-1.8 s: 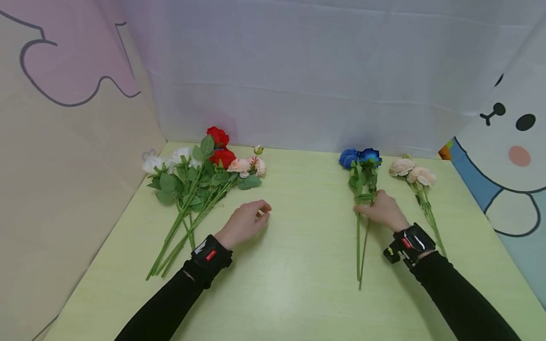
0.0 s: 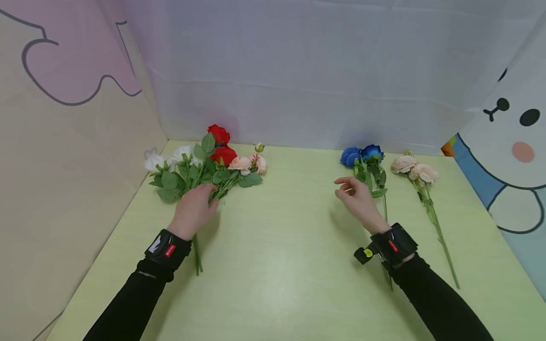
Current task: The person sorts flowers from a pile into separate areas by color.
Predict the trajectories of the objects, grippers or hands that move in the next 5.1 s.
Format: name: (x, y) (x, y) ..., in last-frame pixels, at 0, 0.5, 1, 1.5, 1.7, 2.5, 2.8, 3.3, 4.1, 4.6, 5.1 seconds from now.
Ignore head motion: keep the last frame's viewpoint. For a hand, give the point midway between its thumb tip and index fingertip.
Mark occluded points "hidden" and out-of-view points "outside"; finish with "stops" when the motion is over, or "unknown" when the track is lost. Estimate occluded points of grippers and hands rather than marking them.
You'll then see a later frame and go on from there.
red rose: (198, 179) (198, 179) (198, 179) (198, 179) (197, 180) (197, 184) (198, 186) (209, 190) stops
left hand: (216, 195) (193, 194) (182, 203) (186, 208) (182, 203) (188, 210) (188, 211) (208, 211) (181, 221) (185, 213) (185, 202)
right hand: (335, 186) (303, 186) (279, 194) (271, 200) (270, 200) (272, 199) (273, 199) (274, 200) (256, 209) (254, 209) (261, 206)

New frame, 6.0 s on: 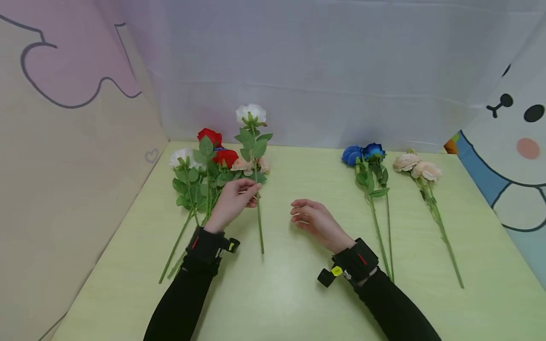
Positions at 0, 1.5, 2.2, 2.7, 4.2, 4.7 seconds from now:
white rose: (256, 170) (288, 184) (305, 184) (322, 188) (313, 191) (314, 193)
left hand: (260, 187) (291, 196) (286, 194) (281, 195) (279, 201) (280, 202)
right hand: (293, 207) (280, 225) (298, 228) (319, 233) (316, 221) (318, 219)

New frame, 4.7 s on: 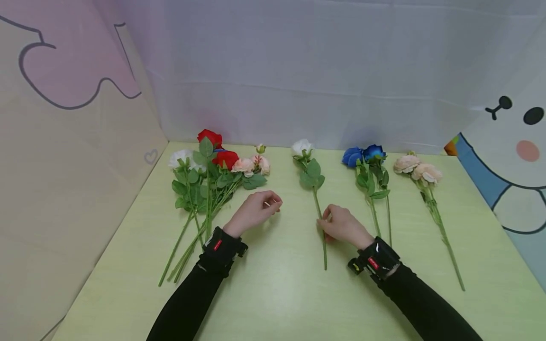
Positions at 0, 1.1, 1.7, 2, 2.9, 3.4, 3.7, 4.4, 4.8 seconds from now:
left hand: (281, 204) (280, 207) (264, 204) (248, 203) (208, 205) (206, 218) (206, 226) (202, 222) (206, 224)
right hand: (319, 221) (320, 223) (322, 205) (306, 201) (264, 199) (249, 208) (248, 211) stops

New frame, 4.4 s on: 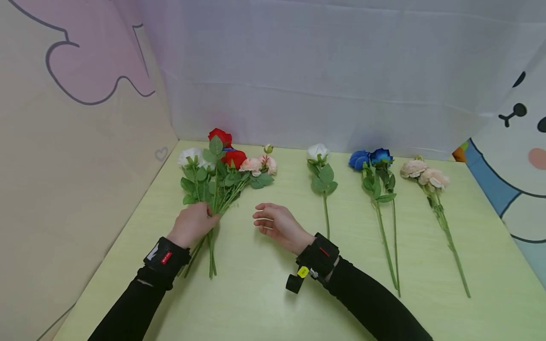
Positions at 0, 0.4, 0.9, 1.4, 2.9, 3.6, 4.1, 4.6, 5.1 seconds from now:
red rose: (216, 190) (216, 190) (219, 190) (209, 189) (194, 182) (214, 163) (241, 176) (260, 185) (261, 192)
left hand: (209, 219) (214, 220) (220, 222) (209, 221) (197, 194) (216, 196) (243, 213) (256, 225) (256, 229)
right hand: (256, 210) (257, 211) (258, 211) (257, 211) (257, 211) (271, 205) (291, 202) (311, 202) (324, 209)

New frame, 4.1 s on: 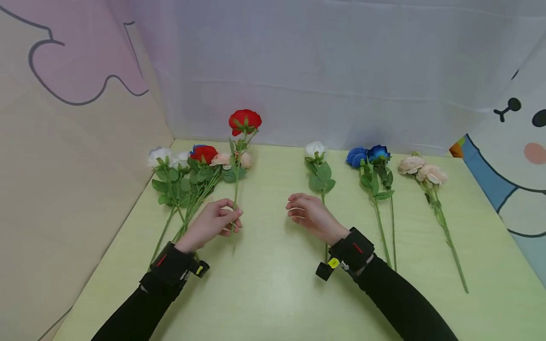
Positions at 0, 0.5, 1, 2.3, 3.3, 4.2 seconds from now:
red rose: (237, 176) (257, 185) (258, 192) stops
left hand: (240, 214) (254, 226) (254, 230) (255, 220) (254, 219) (214, 202)
right hand: (288, 202) (309, 201) (323, 208) (328, 220) (327, 211) (291, 192)

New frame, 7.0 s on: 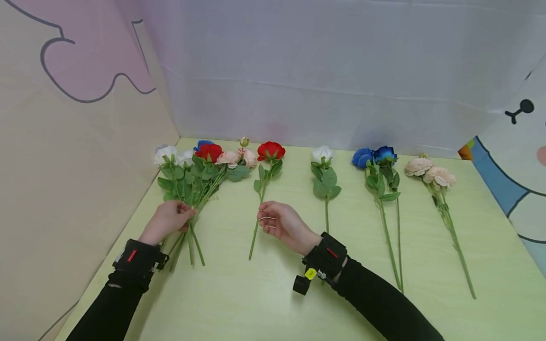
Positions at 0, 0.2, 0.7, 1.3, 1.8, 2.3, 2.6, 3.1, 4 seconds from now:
blue rose: (194, 188) (192, 185) (193, 179) (222, 174) (251, 166) (263, 165) (273, 170) (282, 179) (322, 182)
left hand: (192, 212) (191, 210) (194, 203) (224, 196) (254, 193) (271, 192) (279, 195) (286, 196) (284, 189)
right hand: (261, 210) (261, 210) (269, 206) (282, 202) (282, 209) (276, 213) (272, 218) (280, 220) (326, 220)

